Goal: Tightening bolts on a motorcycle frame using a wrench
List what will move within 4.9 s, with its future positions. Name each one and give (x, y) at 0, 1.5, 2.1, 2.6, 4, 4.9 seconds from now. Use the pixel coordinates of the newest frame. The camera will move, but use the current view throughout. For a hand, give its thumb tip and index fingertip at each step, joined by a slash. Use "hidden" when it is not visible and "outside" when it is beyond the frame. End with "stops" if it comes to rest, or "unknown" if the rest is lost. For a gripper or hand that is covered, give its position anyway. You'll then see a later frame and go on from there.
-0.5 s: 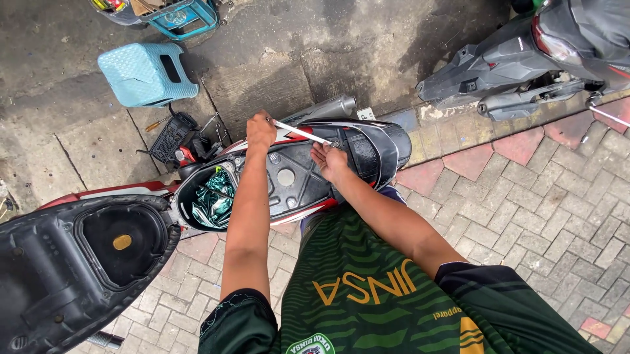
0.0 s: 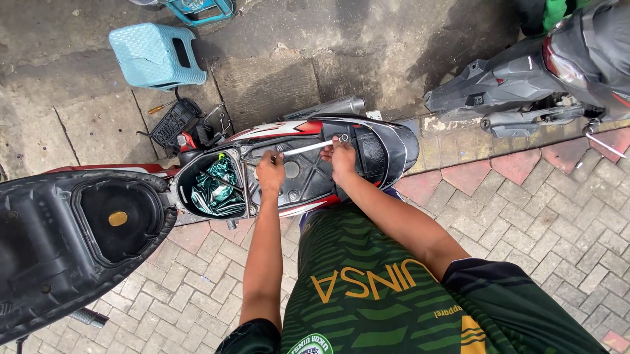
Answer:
long silver wrench: (307, 148) (308, 155) (308, 133) (306, 145) (325, 172) (311, 160)
left hand: (280, 155)/(279, 156) (282, 167)/(281, 165) (280, 123)/(281, 124) (279, 148)/(278, 143) (312, 200)/(313, 192) (279, 174)/(280, 168)
right hand: (336, 136)/(332, 143) (336, 139)/(332, 145) (338, 135)/(335, 142) (335, 139)/(333, 144) (338, 145)/(337, 149) (330, 148)/(328, 154)

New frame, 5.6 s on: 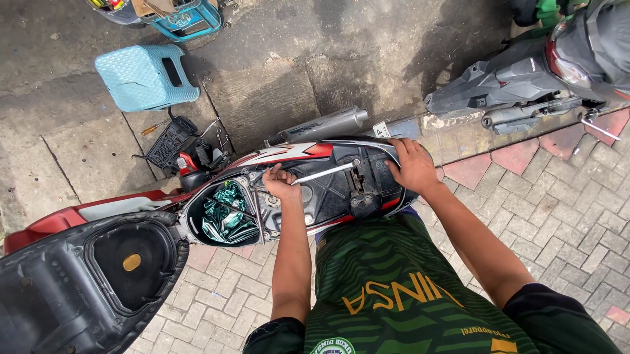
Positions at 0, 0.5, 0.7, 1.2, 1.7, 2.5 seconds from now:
left hand: (267, 169)/(278, 164) (265, 163)/(276, 157) (275, 166)/(286, 159) (275, 167)/(285, 172) (292, 190)/(297, 187) (299, 197)/(303, 193)

